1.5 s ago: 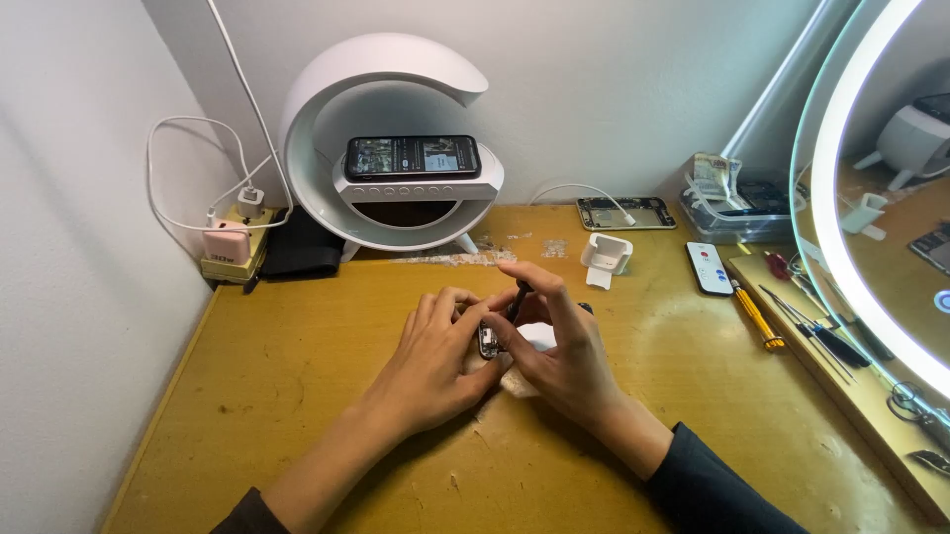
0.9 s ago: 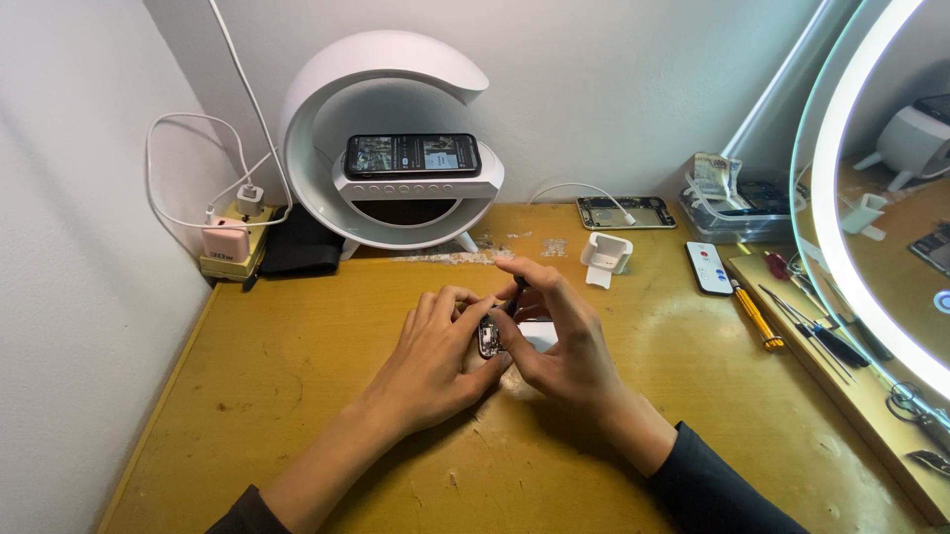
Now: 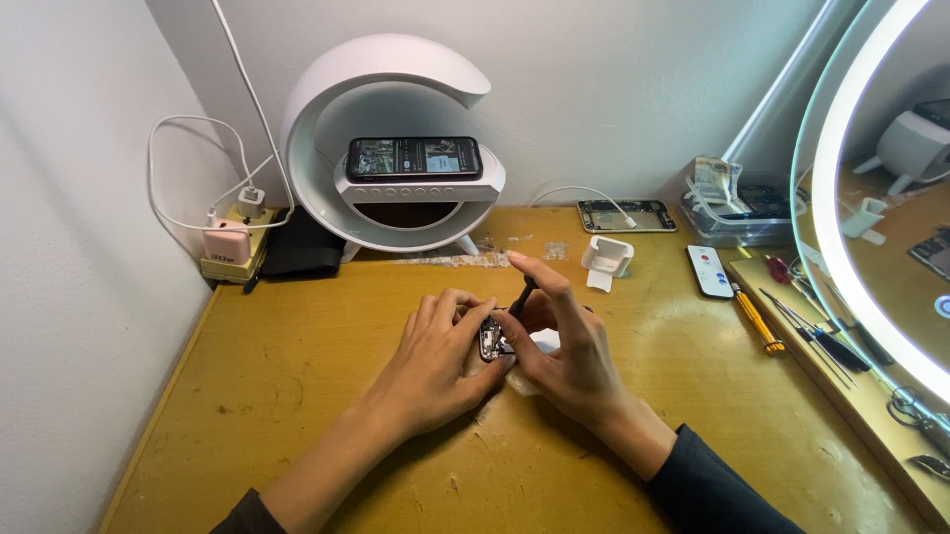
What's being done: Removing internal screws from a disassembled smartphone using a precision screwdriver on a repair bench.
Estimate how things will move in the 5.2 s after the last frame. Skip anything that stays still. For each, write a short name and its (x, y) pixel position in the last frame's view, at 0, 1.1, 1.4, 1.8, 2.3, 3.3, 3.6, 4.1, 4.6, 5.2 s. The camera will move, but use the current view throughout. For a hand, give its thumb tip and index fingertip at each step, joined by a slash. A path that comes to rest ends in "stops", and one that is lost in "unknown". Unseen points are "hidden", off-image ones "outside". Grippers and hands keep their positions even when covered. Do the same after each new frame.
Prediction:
right hand: (500, 318)/(516, 253) (495, 319)/(513, 260) (491, 324)/(495, 261) (492, 325)/(508, 259) (498, 323)/(504, 254) (495, 323)/(501, 258) (489, 324)/(497, 257) (493, 324)/(514, 254) (491, 327)/(514, 256) (487, 333)/(502, 264)

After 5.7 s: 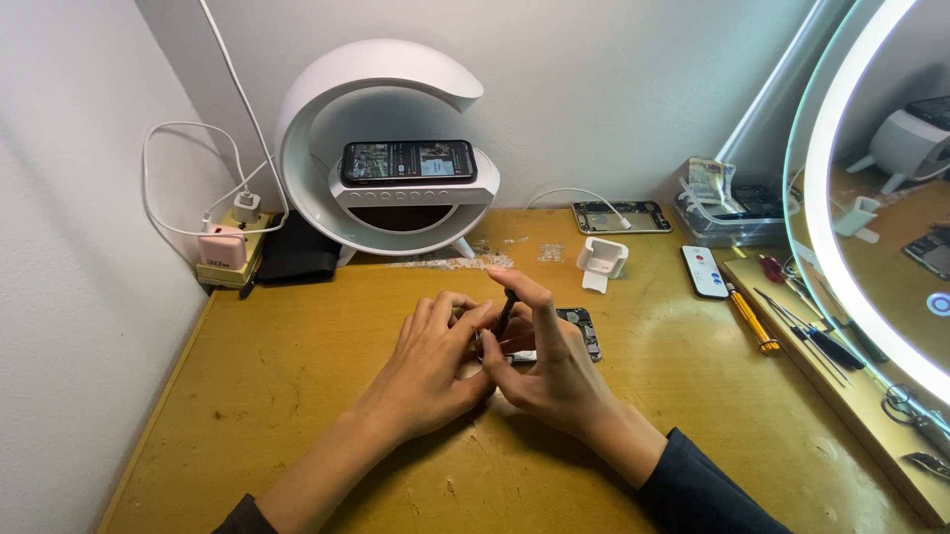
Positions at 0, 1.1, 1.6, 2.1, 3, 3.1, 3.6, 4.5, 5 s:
right hand: (488, 340)/(493, 267) (487, 339)/(485, 265) (490, 341)/(479, 275) (483, 337)/(486, 266) (488, 337)/(505, 263) (487, 336)/(506, 262) (484, 335)/(505, 262) (482, 337)/(505, 263) (472, 345)/(484, 288)

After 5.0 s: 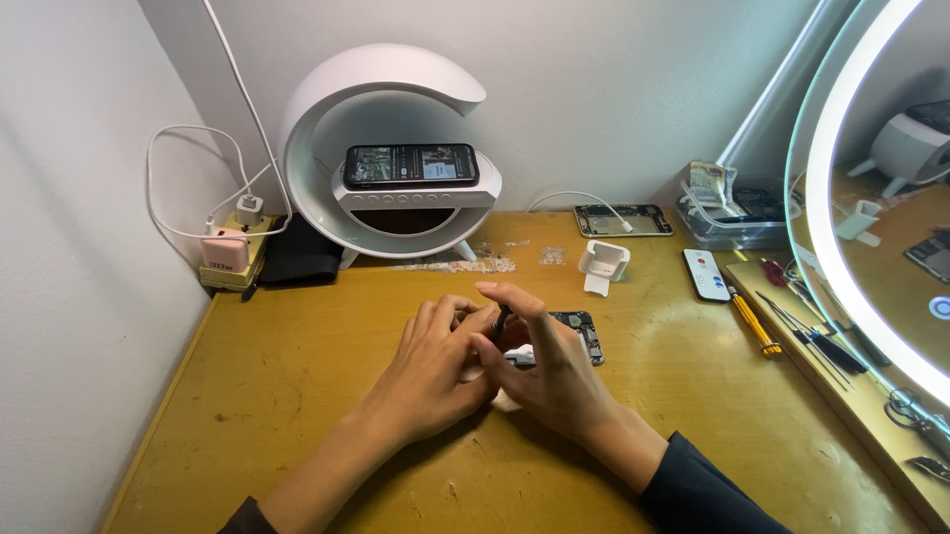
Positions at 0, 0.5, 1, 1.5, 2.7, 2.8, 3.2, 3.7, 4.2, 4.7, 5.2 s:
left hand: (492, 367)/(500, 330) (495, 372)/(505, 310) (491, 375)/(504, 321) (498, 372)/(504, 301) (501, 371)/(507, 312) (502, 370)/(506, 311) (509, 369)/(507, 305) (507, 368)/(506, 308) (496, 370)/(504, 303) (499, 377)/(500, 318) (499, 380)/(505, 324)
right hand: (475, 347)/(488, 291) (483, 338)/(497, 272) (471, 352)/(482, 295) (493, 337)/(494, 278) (481, 339)/(496, 274) (487, 334)/(502, 277) (486, 335)/(505, 269) (486, 333)/(505, 268) (484, 330)/(496, 273) (488, 329)/(491, 265) (479, 346)/(489, 284)

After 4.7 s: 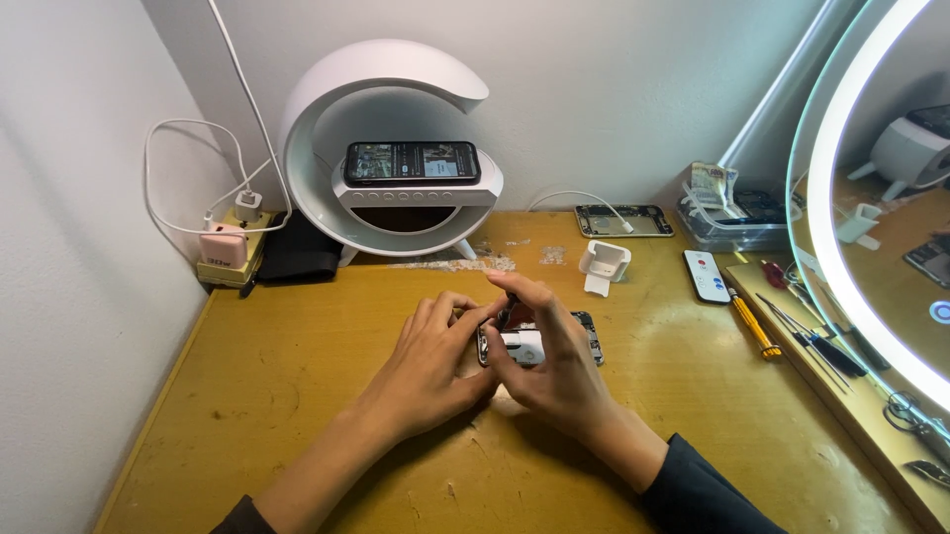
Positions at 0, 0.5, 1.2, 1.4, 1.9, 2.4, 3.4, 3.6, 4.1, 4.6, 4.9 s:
black precision screwdriver: (503, 317) (503, 331) (500, 337) (502, 337) (504, 331) (523, 309) (507, 312) (500, 316) (501, 314) (513, 308) (520, 305)
opened smartphone with exposed internals: (536, 340) (542, 358) stops
left hand: (499, 377)/(500, 317) (499, 380)/(505, 324) (501, 402)/(492, 345) (504, 399)/(493, 343) (503, 398)/(493, 342) (518, 400)/(494, 340) (515, 401)/(498, 326) (515, 397)/(493, 341) (515, 398)/(489, 345) (515, 400)/(489, 341) (518, 399)/(492, 338)
right hand: (489, 328)/(493, 265) (480, 345)/(491, 284) (484, 348)/(481, 296) (480, 344)/(480, 298) (487, 347)/(489, 280) (497, 324)/(527, 253) (485, 327)/(490, 265) (482, 328)/(490, 270) (478, 324)/(484, 263) (489, 328)/(507, 254) (498, 322)/(534, 244)

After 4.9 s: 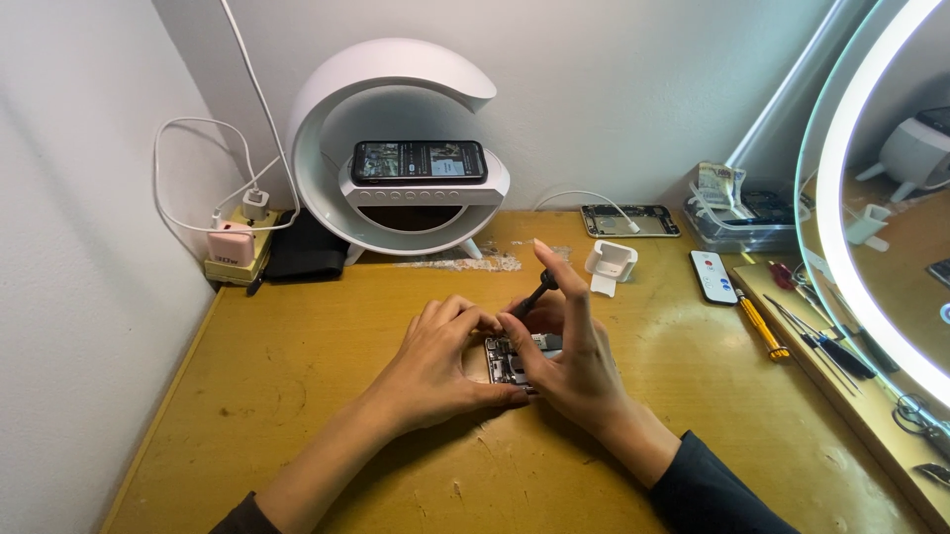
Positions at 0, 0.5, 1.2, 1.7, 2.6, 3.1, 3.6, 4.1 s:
black precision screwdriver: (527, 304) (518, 306) (512, 308) (498, 307) stops
right hand: (504, 321)/(541, 244) (495, 324)/(522, 249) (489, 321)/(512, 257) (488, 308)/(480, 262) (482, 305)/(500, 260) (493, 326)/(497, 262) (489, 309)/(495, 255) (493, 317)/(495, 258)

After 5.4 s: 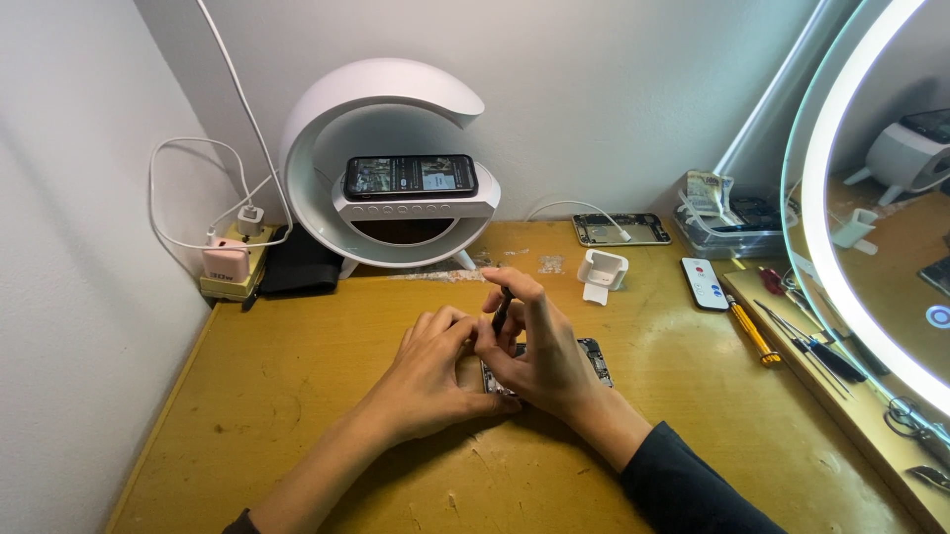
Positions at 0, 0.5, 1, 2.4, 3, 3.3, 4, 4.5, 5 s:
right hand: (480, 327)/(487, 275) (483, 325)/(489, 274) (473, 330)/(487, 272) (482, 316)/(476, 268) (466, 319)/(468, 273) (477, 317)/(488, 262) (466, 322)/(463, 271) (475, 321)/(477, 267) (476, 321)/(481, 264)

